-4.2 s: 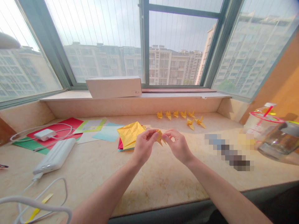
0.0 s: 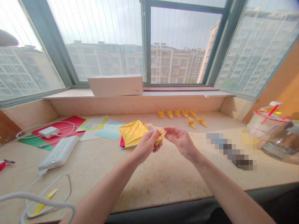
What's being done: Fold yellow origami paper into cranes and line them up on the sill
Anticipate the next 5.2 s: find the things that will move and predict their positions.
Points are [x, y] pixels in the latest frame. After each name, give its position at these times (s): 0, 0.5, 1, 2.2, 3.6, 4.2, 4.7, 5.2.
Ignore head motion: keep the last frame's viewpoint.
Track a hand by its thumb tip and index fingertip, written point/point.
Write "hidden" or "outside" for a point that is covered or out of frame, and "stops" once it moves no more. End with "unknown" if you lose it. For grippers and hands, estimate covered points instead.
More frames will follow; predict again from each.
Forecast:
yellow paper crane: [161, 136] [160, 133] [158, 132] [155, 132] [163, 132] [162, 131] [165, 133] [171, 132]
left hand: [160, 129]/[161, 140] [166, 135]/[165, 137] [163, 133]/[162, 134] [161, 131]/[161, 134] [165, 135]/[164, 134] [166, 134]/[162, 139] [166, 135]/[165, 139] [168, 137]/[167, 142]
right hand: [165, 136]/[164, 131] [167, 135]/[166, 134] [166, 136]/[166, 134] [168, 132]/[165, 133] [170, 130]/[168, 132] [168, 134]/[167, 133] [169, 129]/[167, 130] [178, 124]/[178, 121]

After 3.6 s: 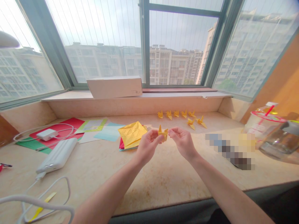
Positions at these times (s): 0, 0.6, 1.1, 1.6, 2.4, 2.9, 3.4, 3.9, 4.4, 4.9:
yellow paper crane: [163, 133] [161, 132] [164, 134] [170, 133] [172, 134] [166, 131] [166, 126] [158, 134] [160, 135] [163, 131]
left hand: [164, 136]/[163, 135] [165, 136]/[161, 140] [165, 136]/[164, 141] [167, 138]/[166, 143] [168, 141]/[166, 145] [161, 133]/[159, 136] [155, 128]/[149, 128] [157, 131]/[156, 133] [158, 132]/[156, 136] [164, 134]/[164, 142]
right hand: [169, 131]/[168, 133] [167, 135]/[166, 134] [168, 130]/[167, 131] [176, 125]/[177, 123] [177, 124]/[177, 123] [174, 126]/[174, 126] [175, 126]/[175, 125] [163, 138]/[162, 135] [164, 134]/[163, 136] [166, 133]/[166, 136]

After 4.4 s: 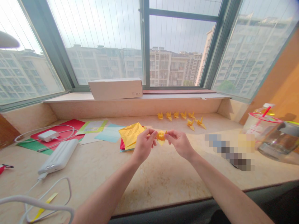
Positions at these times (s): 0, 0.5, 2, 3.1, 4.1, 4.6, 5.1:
yellow paper crane: [161, 136] [163, 131] [167, 134] [160, 140] [180, 123] stops
left hand: [158, 132]/[157, 137] [164, 135]/[164, 142] [168, 141]/[168, 145] [158, 140]/[159, 142] [152, 135]/[151, 140] stops
right hand: [164, 135]/[164, 137] [166, 134]/[166, 136] [169, 130]/[168, 137] [163, 138]/[162, 137] unknown

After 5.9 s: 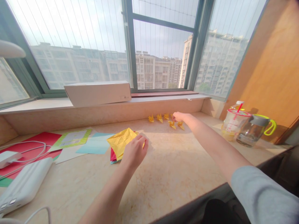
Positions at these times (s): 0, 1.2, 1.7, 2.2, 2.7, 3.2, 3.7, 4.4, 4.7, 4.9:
creased yellow paper sheet: [121, 141] [121, 141] [121, 141] [121, 141] [121, 141] [126, 139] [133, 138] [155, 128] [147, 135] [131, 130]
creased yellow paper sheet: hidden hidden hidden hidden hidden hidden hidden [162, 149] [160, 155] [160, 145]
left hand: [146, 141]/[145, 147] [147, 141]/[146, 147] [147, 141]/[146, 148] [148, 141]/[146, 148] [143, 142]/[142, 146] [143, 149]/[139, 152] [145, 143]/[145, 147] [151, 142]/[152, 136] [137, 137]/[129, 126] [123, 134]/[115, 123]

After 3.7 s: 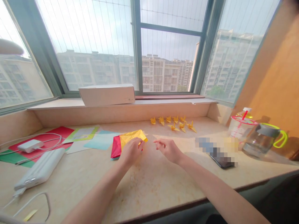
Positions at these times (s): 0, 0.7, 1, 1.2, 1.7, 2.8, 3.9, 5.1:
creased yellow paper sheet: [133, 138] [152, 130] [145, 136] [131, 130] [122, 141] stops
creased yellow paper sheet: hidden [157, 151] [155, 156] [157, 147] [163, 137] [159, 142] [156, 135] [150, 138]
left hand: [143, 143]/[143, 147] [147, 143]/[149, 137] [135, 137]/[129, 126] [123, 133]/[117, 123] [132, 145]/[133, 144] [143, 139]/[145, 141] [142, 137]/[141, 134] [146, 140]/[147, 138]
right hand: [157, 144]/[153, 144] [160, 139]/[160, 141] [159, 143]/[159, 145] [162, 139]/[163, 141] [169, 132]/[170, 135] [167, 143]/[167, 140] [169, 135]/[168, 134] [165, 145]/[157, 135]

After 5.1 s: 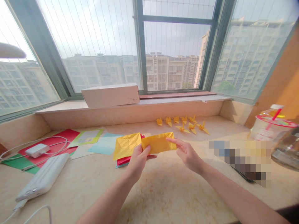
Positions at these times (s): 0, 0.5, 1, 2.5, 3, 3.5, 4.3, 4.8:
creased yellow paper sheet: [158, 143] [158, 140] [155, 148] [149, 144] [147, 141] [161, 142] [158, 149] [158, 151]
left hand: [154, 145]/[155, 143] [148, 140]/[157, 142] [155, 145]/[157, 144] [153, 144]/[151, 142] [150, 140]/[148, 139] [163, 141]/[161, 145] [161, 146]/[158, 149] [161, 148]/[157, 152]
right hand: [175, 151]/[166, 140] [172, 153]/[164, 145] [176, 152]/[166, 149] [228, 157]/[229, 147] unknown

